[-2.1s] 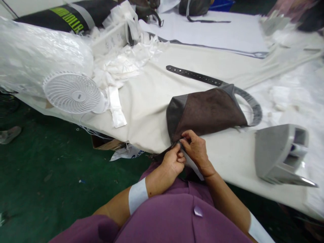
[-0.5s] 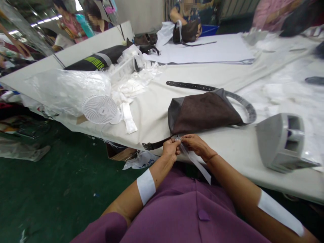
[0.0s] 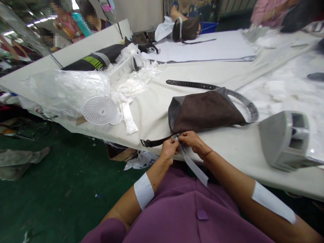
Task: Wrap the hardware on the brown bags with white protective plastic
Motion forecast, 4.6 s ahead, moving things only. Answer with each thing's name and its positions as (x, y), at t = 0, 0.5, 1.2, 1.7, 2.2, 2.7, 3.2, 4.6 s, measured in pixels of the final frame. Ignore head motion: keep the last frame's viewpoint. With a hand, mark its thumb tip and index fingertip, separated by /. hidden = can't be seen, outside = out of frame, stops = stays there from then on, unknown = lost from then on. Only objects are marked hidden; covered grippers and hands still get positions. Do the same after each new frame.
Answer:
brown suede shoulder bag: (205, 112) (204, 112) (205, 113) (205, 113) (207, 112) (206, 110) (209, 107) (196, 113)
white translucent plastic strip: (191, 163) (187, 162) (176, 145) (182, 162) (187, 161) (189, 176) (195, 167) (182, 154)
right hand: (179, 139)/(182, 140) (175, 139)/(178, 140) (177, 139)/(180, 140) (176, 140)/(180, 141) (177, 140)/(181, 141) (177, 137)/(173, 137) unknown

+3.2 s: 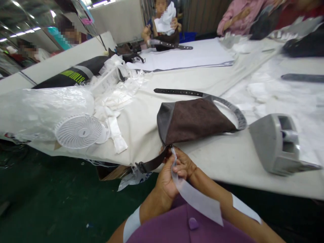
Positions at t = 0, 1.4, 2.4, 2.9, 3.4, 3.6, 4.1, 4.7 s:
brown suede shoulder bag: (195, 120) (183, 126) (183, 125) (184, 125) (188, 126) (186, 127) (181, 127) (183, 129)
white translucent plastic strip: (190, 193) (175, 174) (175, 176) (175, 176) (176, 179) (174, 183) (169, 180) (170, 184)
small piece of clear tape: hidden hidden (323, 170) (313, 170) (255, 189) (191, 163) (163, 160) (167, 158)
left hand: (172, 155)/(172, 159) (172, 154)/(168, 156) (172, 154)/(168, 156) (172, 154)/(168, 156) (169, 155)/(167, 157) (168, 157)/(165, 160) (164, 158)/(165, 162) (167, 160)/(166, 163)

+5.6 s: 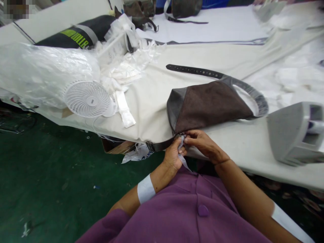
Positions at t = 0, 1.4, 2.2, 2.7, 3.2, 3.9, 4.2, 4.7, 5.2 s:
brown suede shoulder bag: (208, 105) (212, 106) (212, 107) (211, 107) (212, 106) (214, 105) (214, 105) (213, 104) (216, 106)
white translucent plastic strip: (182, 156) (185, 158) (185, 161) (185, 165) (201, 162) (214, 162) (213, 162) (210, 161) (190, 143)
left hand: (182, 138)/(181, 140) (185, 140)/(182, 143) (186, 141)/(184, 144) (189, 142)/(185, 145) (187, 145)/(184, 147) (190, 147)/(190, 148) (190, 150)/(188, 151) (189, 146)/(187, 148) (178, 126)/(183, 132)
right hand: (184, 141)/(182, 139) (192, 139)/(192, 138) (203, 138)/(201, 137) (186, 143)/(187, 144) (190, 141)/(194, 144) (195, 142)/(198, 146) (196, 142)/(200, 147) (194, 140)/(197, 145) (194, 143)/(195, 146)

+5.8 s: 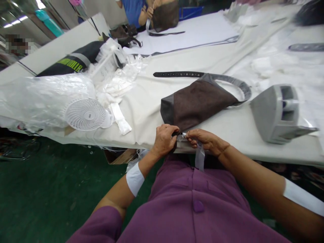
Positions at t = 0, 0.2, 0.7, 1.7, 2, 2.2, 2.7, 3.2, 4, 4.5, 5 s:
white translucent plastic strip: (199, 154) (200, 155) (200, 154) (191, 152) (189, 152) (191, 153) (191, 153) (191, 152) (198, 158) (186, 137) (187, 140)
left hand: (176, 137)/(179, 132) (178, 136)/(182, 130) (184, 138)/(184, 134) (179, 139)/(179, 136) (174, 136)/(180, 135) (169, 141)/(173, 138) (174, 145)/(172, 137) (169, 140)/(171, 139) (175, 135)/(172, 136) (190, 126)/(188, 128) (201, 127)/(204, 131)
right hand: (186, 138)/(188, 138) (186, 138)/(188, 138) (185, 139)/(188, 139) (181, 139)/(181, 139) (180, 138)/(180, 139) (181, 137)/(183, 139) (181, 136)/(183, 141) (181, 137)/(183, 140) (183, 139)/(185, 141) (188, 140)/(188, 143) (188, 143)/(187, 146)

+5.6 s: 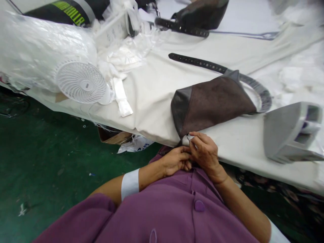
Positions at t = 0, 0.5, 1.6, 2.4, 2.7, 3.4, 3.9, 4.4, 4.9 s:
brown suede shoulder bag: (213, 103) (214, 99) (212, 97) (212, 97) (211, 96) (214, 100) (221, 99) (220, 103) (221, 103)
white translucent plastic strip: (186, 140) (191, 151) (189, 149) (187, 148) (186, 146) (181, 146) (187, 147) (186, 135) (198, 135)
left hand: (195, 161)/(194, 157) (185, 140)/(183, 133) (187, 136)/(183, 133) (185, 134)/(181, 136) (184, 134)/(180, 136) (175, 132)/(177, 133) (178, 131)/(180, 132) (188, 131)/(191, 133) (189, 111)/(193, 109)
right hand: (192, 141)/(190, 145) (189, 134)/(196, 136) (189, 135)/(195, 136) (189, 130)/(190, 134) (187, 129)/(188, 133) (177, 123)/(181, 127) (182, 126)/(187, 130) (187, 136)/(184, 137) (197, 137)/(198, 131)

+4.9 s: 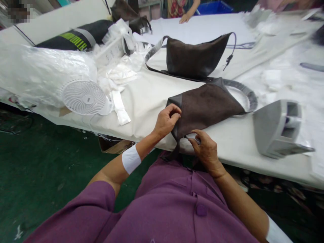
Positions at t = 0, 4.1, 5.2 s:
brown suede shoulder bag: (207, 106) outside outside
brown suede shoulder bag: (195, 58) (197, 60) (162, 111)
left hand: (180, 115)/(183, 113) (189, 54)/(197, 35) (157, 128)/(164, 124)
right hand: (190, 138)/(191, 132) (222, 53)/(222, 50) (232, 107)/(229, 105)

